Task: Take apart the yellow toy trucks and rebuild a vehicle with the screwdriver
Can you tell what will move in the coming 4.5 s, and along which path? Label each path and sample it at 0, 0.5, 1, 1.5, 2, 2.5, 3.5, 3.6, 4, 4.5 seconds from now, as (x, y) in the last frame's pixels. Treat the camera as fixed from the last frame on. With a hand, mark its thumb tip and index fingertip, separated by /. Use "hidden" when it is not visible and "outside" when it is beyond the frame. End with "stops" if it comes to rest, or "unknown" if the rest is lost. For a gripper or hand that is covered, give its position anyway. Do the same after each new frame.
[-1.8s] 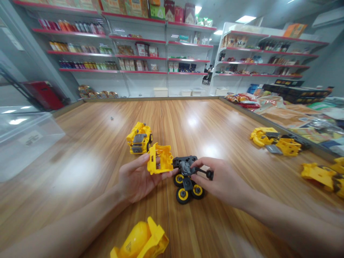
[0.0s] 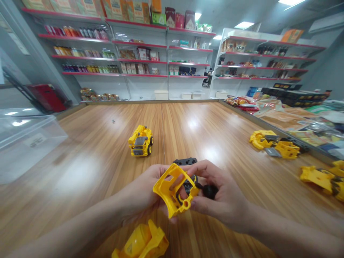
yellow toy cab shell: (175, 190) (204, 158) (212, 178) (211, 175) (206, 177) (206, 179) stops
black screwdriver: (206, 189) (224, 161) (215, 178) (222, 173) (218, 175) (218, 177) (215, 169) (214, 161) (216, 157) (211, 184)
black and grey toy chassis: (185, 163) (185, 163) (185, 163) (186, 172) stops
grey toy cab insert: (174, 178) (159, 176) hidden hidden hidden hidden (165, 188) (166, 188) (167, 187) (169, 188)
left hand: (187, 176)/(191, 184) (171, 163)/(173, 156) (171, 173)/(184, 166) (172, 172)/(183, 169) (173, 174)/(183, 168) (173, 171)/(183, 165) (162, 195)/(169, 183) (165, 196)/(172, 181) (170, 190)/(172, 173) (154, 256)/(162, 237)
right hand: (189, 203)/(189, 177) (211, 170)/(205, 150) (214, 187)/(206, 179) (216, 181)/(210, 174) (201, 178)/(212, 177) (201, 171)/(209, 179) (202, 165)/(204, 168) (205, 161)/(207, 164) (207, 155)/(213, 167) (199, 185)/(204, 194)

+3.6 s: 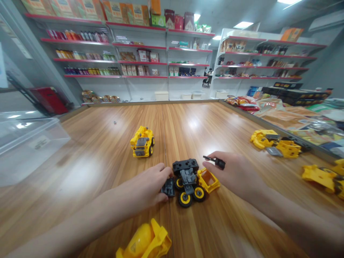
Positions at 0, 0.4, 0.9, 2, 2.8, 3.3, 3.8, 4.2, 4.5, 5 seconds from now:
black screwdriver: (215, 161) (217, 157) (212, 183) (224, 195) (250, 165) (241, 169) (232, 176) (220, 185) (218, 171) (215, 176)
grey toy cab insert: (168, 188) (169, 187) (171, 188) (171, 188) (171, 188) (171, 188) (171, 188) (170, 183) (169, 181) (170, 192)
yellow mixer drum: (140, 240) (140, 240) hidden (213, 204) (236, 177) (227, 179) (215, 179) (205, 182) (205, 169) (201, 176)
yellow mixer truck bed: (158, 242) (158, 242) (161, 245) (199, 218) (200, 234) (210, 234) (209, 221) (205, 218) stops
left hand: (167, 196)/(173, 181) (171, 190)/(173, 173) (157, 254)/(164, 236) (202, 217)/(206, 194) outside/(219, 239) outside/(204, 232) (200, 235)/(199, 224) (195, 224)/(195, 198) (173, 177)/(175, 171) (168, 177)/(175, 174)
right hand: (206, 161)/(208, 164) (208, 155)/(214, 166) (200, 185)/(205, 193) (203, 215)/(214, 215) (236, 175)/(229, 185) (228, 178)/(220, 187) (212, 182)/(207, 183) (202, 194)/(198, 179) (202, 176)/(198, 163) (197, 184)/(196, 165)

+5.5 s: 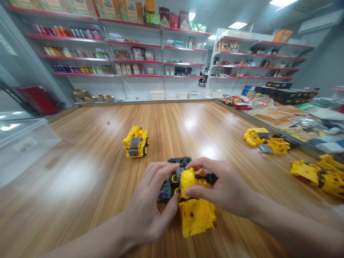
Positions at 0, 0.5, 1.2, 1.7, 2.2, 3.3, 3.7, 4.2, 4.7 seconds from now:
yellow toy cab shell: (203, 178) (203, 178) (203, 178) (203, 178) (200, 176) (229, 142) (232, 138) (238, 140) (238, 140)
black screwdriver: (207, 178) (219, 155) (215, 152) (213, 154) (203, 165) (229, 130) (234, 126) (274, 113) (192, 166)
black and grey toy chassis: (180, 166) (180, 166) (180, 166) (180, 166) (185, 169) (219, 137) (221, 134) (218, 135) (218, 135)
grey toy cab insert: (166, 191) hidden hidden (211, 144) stops
yellow mixer drum: (190, 183) (166, 191) (171, 212) (169, 213) (180, 213) hidden hidden (223, 152) (223, 152)
yellow mixer truck bed: (197, 216) (197, 216) (197, 216) (197, 216) (199, 212) (233, 153) (235, 147) (237, 151) (237, 151)
yellow toy crane truck: (136, 143) (136, 143) (136, 143) (136, 143) (136, 143) (136, 143) (136, 143) (136, 143) (133, 153)
black wheel with yellow hub: (145, 150) (145, 150) (145, 150) (145, 150) (145, 150) (145, 150) (145, 150) (145, 150) (129, 171)
left hand: (174, 193)/(179, 168) (171, 198)/(178, 188) (171, 222)/(174, 202) (180, 238)/(176, 167) (194, 226)/(186, 170) (242, 162)/(225, 138) (243, 155)/(227, 134) (196, 137)/(190, 121) (131, 157)/(129, 141)
right hand: (187, 193)/(187, 170) (202, 156)/(204, 163) (206, 154)/(202, 154) (213, 159)/(198, 149) (201, 171)/(186, 159) (221, 133)/(219, 131) (227, 128)/(225, 127) (257, 113)/(254, 110) (190, 166)/(192, 172)

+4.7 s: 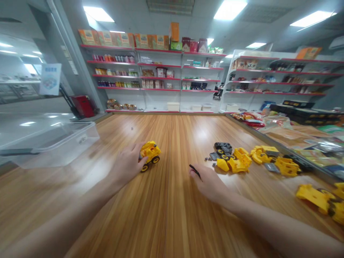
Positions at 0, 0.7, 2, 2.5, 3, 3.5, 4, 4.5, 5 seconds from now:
black screwdriver: (195, 171) (206, 164) (187, 200) (187, 191) (190, 199) (189, 205) (190, 203) (191, 205) (191, 206)
yellow toy crane truck: (149, 154) (148, 170) (169, 179) (160, 176) (168, 183) (164, 184) (164, 184) (166, 186) (167, 186)
black wheel with yellow hub: (145, 168) (142, 184) hidden (169, 191) (173, 203) (175, 202) (175, 199) (176, 201) (176, 203)
left hand: (148, 156)/(147, 144) (146, 167)/(142, 152) (170, 196)/(169, 175) (162, 180)/(164, 180) (167, 193)/(173, 189) (169, 201)/(171, 185) (170, 203)/(168, 183) (170, 207)/(167, 184) (170, 209)/(167, 186)
right hand: (193, 171)/(194, 177) (206, 165)/(203, 166) (190, 209)/(185, 203) (187, 193)/(183, 193) (184, 200)/(182, 200) (182, 205)/(183, 215) (184, 202)/(187, 212) (184, 204)/(191, 218) (184, 205)/(192, 219)

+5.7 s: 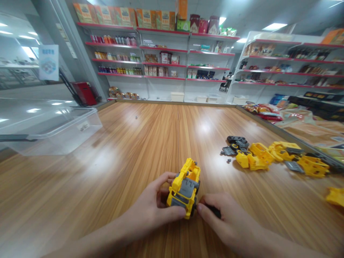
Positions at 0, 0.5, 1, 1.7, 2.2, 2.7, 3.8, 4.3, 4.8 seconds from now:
black screwdriver: (210, 209) (210, 202) (214, 200) (212, 198) (214, 201) (211, 202) (209, 207) (208, 205) (210, 201)
yellow toy crane truck: (185, 188) (184, 183) (187, 184) (187, 184) (187, 185) (186, 185) (186, 185) (186, 186) (174, 175)
black wheel with yellow hub: (193, 208) (196, 200) hidden hidden hidden (198, 201) (198, 204) (199, 203) (198, 198)
left hand: (188, 212)/(185, 185) (186, 201)/(182, 180) (184, 201)/(184, 180) (183, 199)/(183, 180) (184, 201)/(183, 183) (182, 198)/(182, 183) (184, 199)/(183, 184) (184, 201)/(183, 185) (175, 181)/(170, 174)
right hand: (198, 205)/(204, 222) (202, 200)/(200, 209) (204, 199)/(209, 210) (206, 201)/(206, 206) (205, 200)/(208, 210) (203, 201)/(204, 210) (197, 211)/(200, 204) (199, 211)/(198, 201) (203, 208)/(202, 199)

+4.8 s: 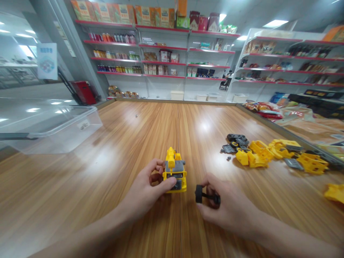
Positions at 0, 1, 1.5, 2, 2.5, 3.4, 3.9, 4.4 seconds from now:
black screwdriver: (210, 197) (206, 210) (207, 208) (210, 191) (211, 188) (213, 187) (212, 187) (215, 191)
yellow toy crane truck: (175, 172) (168, 162) (168, 161) (172, 166) (176, 172) (178, 178) (179, 179) (184, 183)
black wheel with yellow hub: (199, 194) (186, 199) (187, 198) stops
left hand: (175, 178)/(171, 172) (160, 165)/(163, 156) (169, 173)/(163, 156) (169, 168)/(168, 160) (181, 188)/(176, 170) (182, 200)/(178, 176) (182, 206)/(177, 176) (186, 212)/(181, 179)
right hand: (203, 204)/(202, 196) (199, 212)/(186, 200) (201, 209)/(188, 200) (205, 188)/(208, 204) (204, 186)/(203, 201) (205, 182)/(205, 199) (203, 182)/(202, 199) (205, 186)/(208, 203)

